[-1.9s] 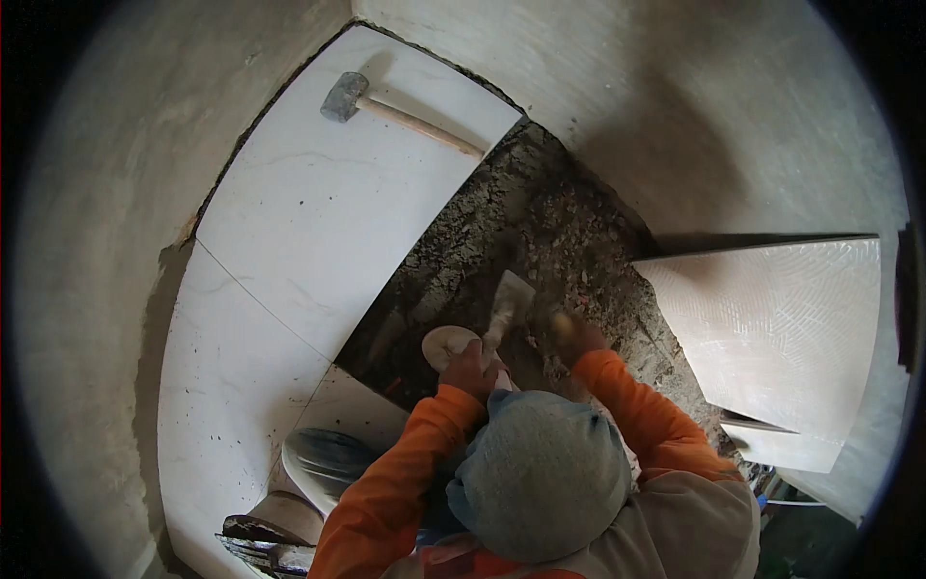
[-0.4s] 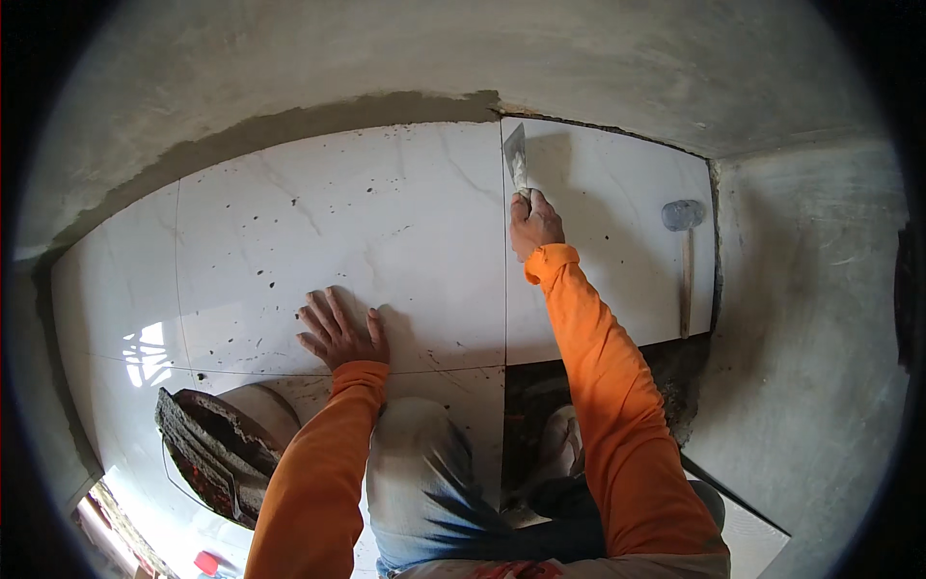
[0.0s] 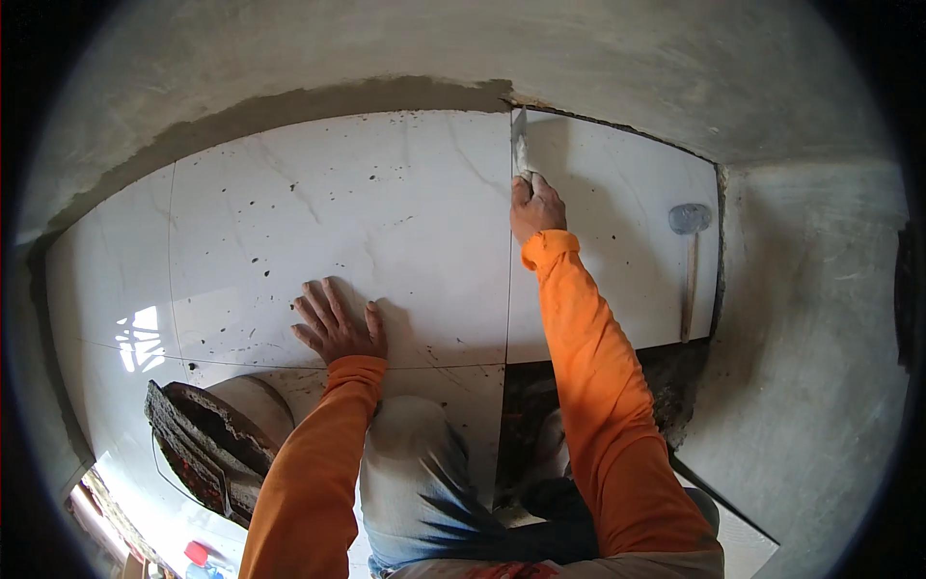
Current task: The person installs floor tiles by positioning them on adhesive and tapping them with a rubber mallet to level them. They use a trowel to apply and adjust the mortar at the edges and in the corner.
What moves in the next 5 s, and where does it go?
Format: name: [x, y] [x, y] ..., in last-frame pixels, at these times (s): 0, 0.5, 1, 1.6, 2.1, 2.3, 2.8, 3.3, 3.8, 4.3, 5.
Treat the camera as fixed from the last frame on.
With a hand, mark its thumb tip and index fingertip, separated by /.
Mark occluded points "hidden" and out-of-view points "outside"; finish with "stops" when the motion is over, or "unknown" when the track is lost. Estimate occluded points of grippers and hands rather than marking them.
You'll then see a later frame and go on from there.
rubber mallet with wooden handle: [692, 256] [692, 256] [692, 256] [692, 256] [692, 256] [692, 256] [692, 256] [692, 256] [687, 249] [686, 342] [677, 359]
putty knife with mortar-crusted handle: [519, 151] [523, 144] [523, 171] [527, 192] [518, 338] [515, 356] [537, 403] hidden hidden hidden hidden
right hand: [521, 176]/[526, 180] [515, 169]/[523, 175] [516, 201]/[529, 210] [519, 225]/[525, 233] [511, 368]/[524, 370] [511, 388]/[523, 389] [539, 431]/[550, 425] [676, 487]/[683, 481] [676, 318]/[698, 313] [684, 346]/[662, 341] [683, 375]/[673, 359]

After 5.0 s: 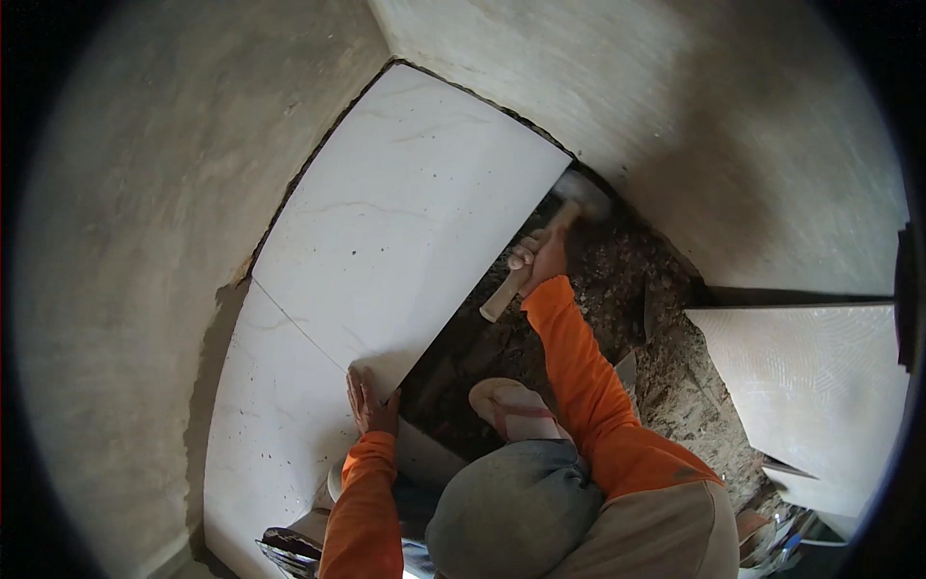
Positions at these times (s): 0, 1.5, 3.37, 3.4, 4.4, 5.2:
rubber mallet with wooden handle: [558, 224] [581, 225] [612, 238] [614, 231] [586, 238] [579, 251]
left hand: [396, 394]/[366, 368] [407, 387]/[374, 367] [325, 289]/[293, 282] [314, 280]/[281, 274] [285, 269]/[262, 264] [398, 399]/[393, 391]
right hand: [582, 229]/[548, 233] [597, 215]/[570, 230] [614, 242]/[602, 246] [618, 233]/[602, 238] [598, 229]/[586, 245] [587, 231]/[575, 252]

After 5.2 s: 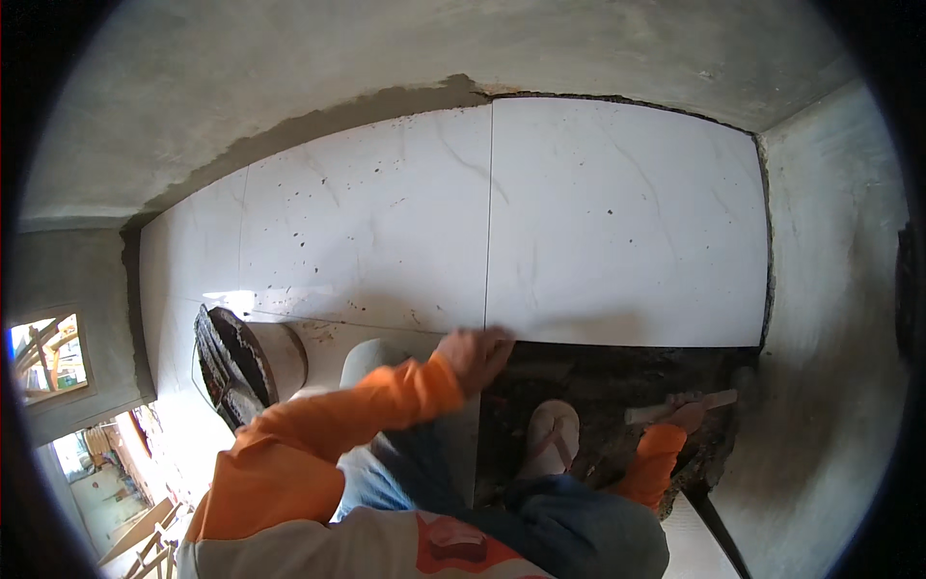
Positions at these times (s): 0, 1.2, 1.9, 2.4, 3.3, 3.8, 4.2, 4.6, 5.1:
rubber mallet with wooden handle: [706, 402] hidden [610, 473] [610, 473] hidden hidden hidden hidden hidden
putty knife with mortar-crusted handle: hidden hidden hidden [655, 466] [571, 193] [492, 120] [503, 127] [509, 129] [501, 126]
left hand: [504, 351]/[504, 338] [527, 330]/[537, 336] [502, 313]/[512, 326] [507, 313]/[524, 334] [580, 450]/[574, 445] [590, 436]/[586, 438] [597, 446]/[608, 432] [589, 445]/[599, 443] [597, 458]/[605, 448]
right hand: [715, 392]/[694, 392] [647, 460]/[636, 463] [635, 474]/[637, 479] [648, 479]/[652, 485] [577, 242]/[577, 229] [495, 151]/[507, 149] [501, 157]/[511, 153] [504, 162]/[514, 159] [495, 152]/[507, 152]

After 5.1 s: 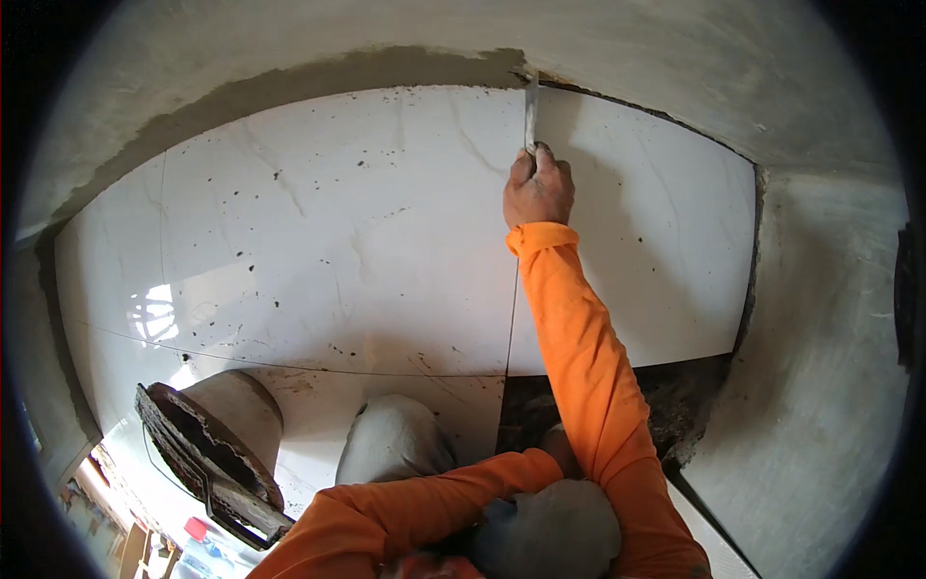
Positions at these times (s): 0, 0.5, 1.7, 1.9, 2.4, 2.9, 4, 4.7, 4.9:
putty knife with mortar-crusted handle: [531, 120] [528, 121] [546, 105] [514, 103] [509, 97] [631, 108] hidden [603, 461] [603, 461]
left hand: [593, 454]/[597, 442] [597, 447]/[602, 425] [585, 386]/[584, 381] [595, 387]/[587, 377] [615, 404]/[613, 396] [597, 389]/[598, 378] [514, 346]/[518, 343] [537, 253]/[539, 209] [513, 182]/[518, 141]
right hand: [523, 154]/[530, 152] [525, 152]/[529, 151] [570, 103]/[584, 108] [554, 97]/[571, 102] [522, 74]/[538, 54] [695, 83]/[727, 89] [625, 450]/[629, 446] [614, 475]/[624, 475] [592, 495]/[602, 503]

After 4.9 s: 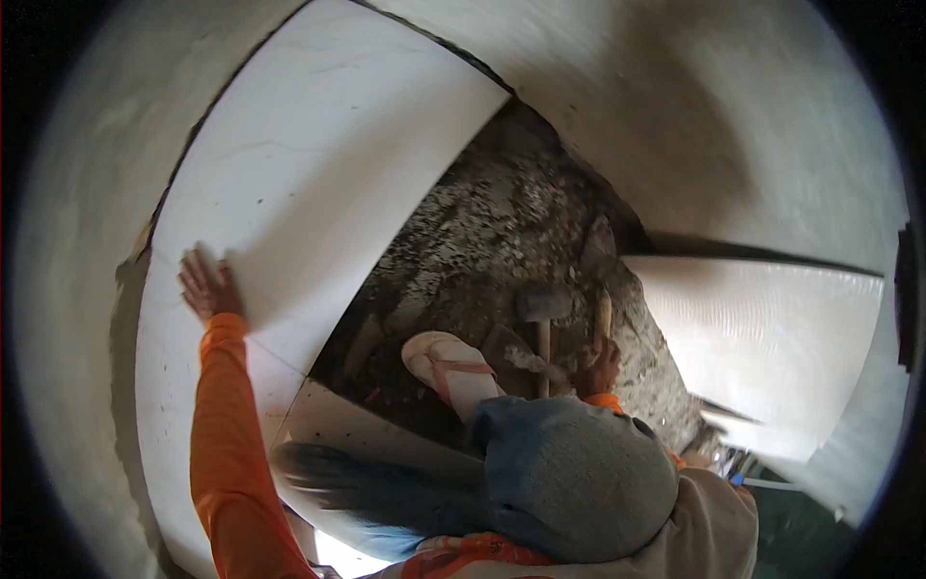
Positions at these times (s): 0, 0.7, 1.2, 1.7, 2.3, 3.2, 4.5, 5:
rubber mallet with wooden handle: [544, 327] [616, 259] [543, 201] [506, 191] [508, 198] [326, 31] [295, 117] [290, 99]
left hand: [223, 261]/[195, 248] [236, 275]/[199, 272] [269, 292]/[228, 284] [270, 307]/[229, 299] unknown
right hand: [590, 351]/[614, 346] [601, 254]/[603, 251] [564, 150]/[544, 160] [526, 139]/[514, 160] [526, 140]/[514, 157] [354, 48]/[356, 79] [349, 86]/[360, 123] [333, 112]/[357, 144]

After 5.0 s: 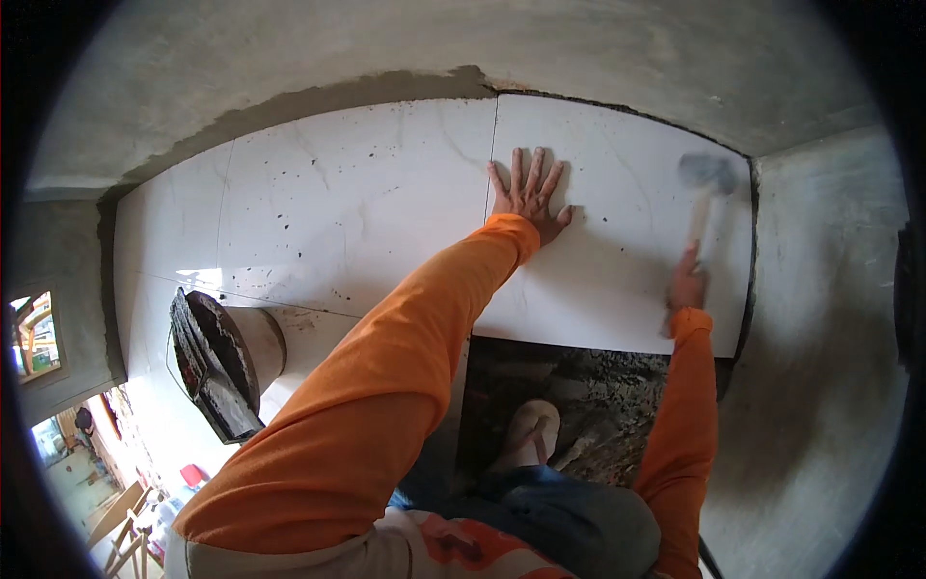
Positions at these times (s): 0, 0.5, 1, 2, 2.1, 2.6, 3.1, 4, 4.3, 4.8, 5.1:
rubber mallet with wooden handle: [699, 217] [721, 231] [739, 260] [710, 292] [746, 294] [748, 296] [729, 290] [683, 213] [706, 239] [738, 234] [750, 225]
right hand: [690, 247]/[672, 276] [703, 259]/[682, 281] [696, 278]/[671, 303] [689, 311]/[670, 326] [696, 317]/[670, 332] [701, 314]/[673, 331] [677, 296]/[663, 300] [672, 269]/[678, 281] [696, 277]/[698, 292] [711, 277]/[707, 298] [725, 267]/[710, 285]

